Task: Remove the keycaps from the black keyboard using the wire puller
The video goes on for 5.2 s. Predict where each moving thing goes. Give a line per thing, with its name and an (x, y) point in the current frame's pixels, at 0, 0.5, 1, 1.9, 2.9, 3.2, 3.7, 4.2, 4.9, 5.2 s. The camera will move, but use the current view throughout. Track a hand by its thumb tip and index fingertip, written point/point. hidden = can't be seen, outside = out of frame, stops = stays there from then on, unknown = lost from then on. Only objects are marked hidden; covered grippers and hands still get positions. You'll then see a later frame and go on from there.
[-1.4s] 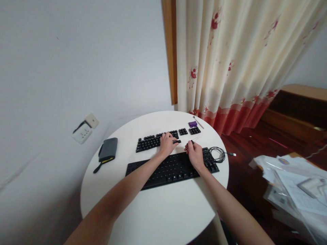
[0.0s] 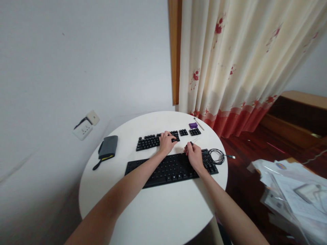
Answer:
wire keycap puller with black handle: (192, 144) (191, 144) (193, 143) (193, 145) (197, 160) (197, 156) (197, 157) (198, 152) (180, 148) (180, 148)
small black keycap: hidden hidden hidden hidden hidden hidden hidden (191, 162) (172, 154) (173, 155)
left hand: (177, 141)/(176, 140) (175, 140)/(173, 139) (177, 158)/(179, 157) (181, 168)/(184, 159) (180, 166)/(184, 159) (180, 166)/(184, 159) (180, 165)/(184, 159) (180, 163)/(182, 156) (174, 158)/(175, 155) (174, 158)/(175, 155)
right hand: (189, 142)/(185, 151) (188, 142)/(185, 150) (190, 141)/(187, 148) (189, 143)/(187, 149) (193, 162)/(194, 168) (195, 157)/(196, 163) (194, 159)/(197, 167) (195, 153)/(196, 160) (176, 150)/(177, 155) (176, 150)/(176, 155)

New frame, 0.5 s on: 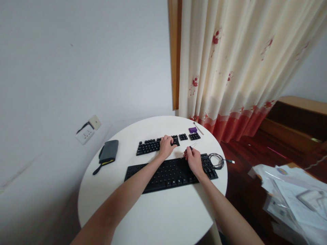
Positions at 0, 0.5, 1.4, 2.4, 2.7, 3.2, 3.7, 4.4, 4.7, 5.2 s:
wire keycap puller with black handle: (191, 148) (193, 147) (192, 149) (196, 164) (196, 160) (196, 161) (197, 156) (180, 152) stops
small black keycap: hidden hidden hidden hidden hidden hidden (191, 167) (173, 158) (173, 160) (174, 161)
left hand: (175, 145)/(173, 144) (176, 163)/(179, 162) (180, 172)/(184, 164) (180, 170)/(184, 164) (180, 170)/(184, 164) (180, 170)/(184, 164) (180, 167)/(182, 161) (174, 162)/(175, 159) stops
right hand: (188, 147)/(184, 155) (190, 146)/(187, 153) (188, 148)/(187, 153) (193, 167)/(193, 173) (194, 162)/(196, 167) (194, 164)/(197, 171) (195, 157)/(196, 165) (176, 154)/(177, 159) stops

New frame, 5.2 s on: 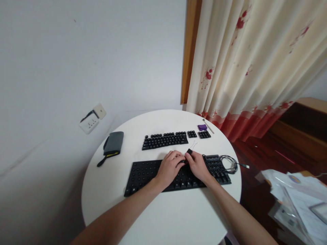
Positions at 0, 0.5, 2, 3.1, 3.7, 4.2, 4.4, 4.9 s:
wire keycap puller with black handle: (190, 152) (189, 151) (221, 142) (217, 143) (221, 164) (221, 167) (221, 166) (223, 165)
small black keycap: (183, 161) (185, 162) (195, 141) stops
left hand: (184, 163)/(186, 160) (186, 164)/(187, 161) (197, 143)/(195, 141) (210, 181)/(211, 178) (209, 178)/(210, 178) (209, 178)/(211, 177) (209, 178)/(211, 177) (210, 179)/(210, 167)
right hand: (186, 153)/(186, 160) (186, 154)/(187, 160) (218, 142)/(211, 146) (213, 141)/(211, 147) (217, 165)/(217, 172) (218, 167)/(217, 172) (219, 166)/(217, 172) (221, 165)/(218, 171)

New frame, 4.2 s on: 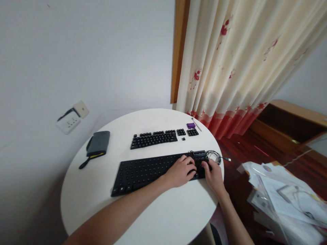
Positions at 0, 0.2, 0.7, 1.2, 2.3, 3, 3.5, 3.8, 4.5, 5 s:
wire keycap puller with black handle: (207, 161) (207, 160) (208, 159) (201, 157) stops
small black keycap: hidden hidden (202, 164) (193, 160) (194, 167) (194, 140) (191, 138) stops
left hand: (196, 172)/(198, 172) (196, 172)/(198, 171) (197, 173)/(197, 162) (193, 165)/(195, 162) (195, 171)/(195, 167) (197, 142)/(195, 140) (194, 139)/(190, 138) (193, 139)/(189, 137) stops
right hand: (204, 162)/(203, 166) (205, 160)/(203, 166) (206, 160)/(204, 165) (198, 158)/(195, 160) (200, 161)/(198, 166) stops

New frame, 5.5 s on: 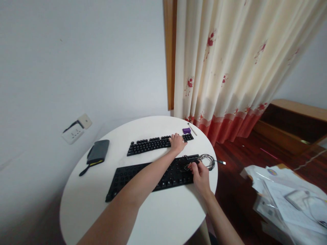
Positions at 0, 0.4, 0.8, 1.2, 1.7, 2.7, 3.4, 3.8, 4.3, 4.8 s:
wire keycap puller with black handle: (197, 162) (211, 159) (200, 162) (201, 168) (201, 163) (202, 161) (205, 158) (204, 159) (204, 159) (213, 157)
small black keycap: hidden hidden hidden hidden (194, 170) (195, 166) (189, 144) (190, 142) stops
left hand: (187, 142)/(183, 142) (188, 144)/(185, 144) (192, 167)/(195, 171) (191, 170)/(197, 172) (200, 179)/(197, 174) (198, 173)/(200, 170) (191, 146)/(191, 145) (191, 144)/(189, 137) (190, 142)/(188, 135) (193, 144)/(192, 140)
right hand: (193, 163)/(189, 168) (208, 162)/(206, 166) (198, 164)/(198, 169) (198, 170)/(199, 175) (199, 165)/(200, 171) (201, 164)/(202, 171) (204, 160)/(202, 167) (203, 161)/(201, 167) (203, 161)/(201, 167) (210, 159)/(208, 164)

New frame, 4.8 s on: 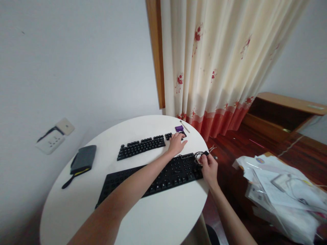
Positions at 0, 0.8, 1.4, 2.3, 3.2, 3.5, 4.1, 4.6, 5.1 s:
wire keycap puller with black handle: (206, 154) (197, 164) (197, 158) (200, 158) (203, 156) (202, 156) (203, 156) (203, 155) (197, 157)
small black keycap: hidden hidden (193, 167) (194, 164) (185, 140) stops
left hand: (186, 142)/(185, 138) (189, 168)/(194, 168) (196, 173)/(194, 171) (195, 169)/(196, 166) (188, 142)/(186, 141) (187, 140)/(185, 134) (185, 140)/(183, 132) (191, 159)/(196, 161) (191, 165)/(198, 168)
right hand: (203, 156)/(201, 161) (197, 166)/(199, 172) (197, 161)/(199, 168) (198, 161)/(198, 165) (201, 158)/(198, 163) (200, 158)/(198, 164) (201, 159)/(199, 163) (202, 158)/(202, 162) (197, 160)/(199, 165)

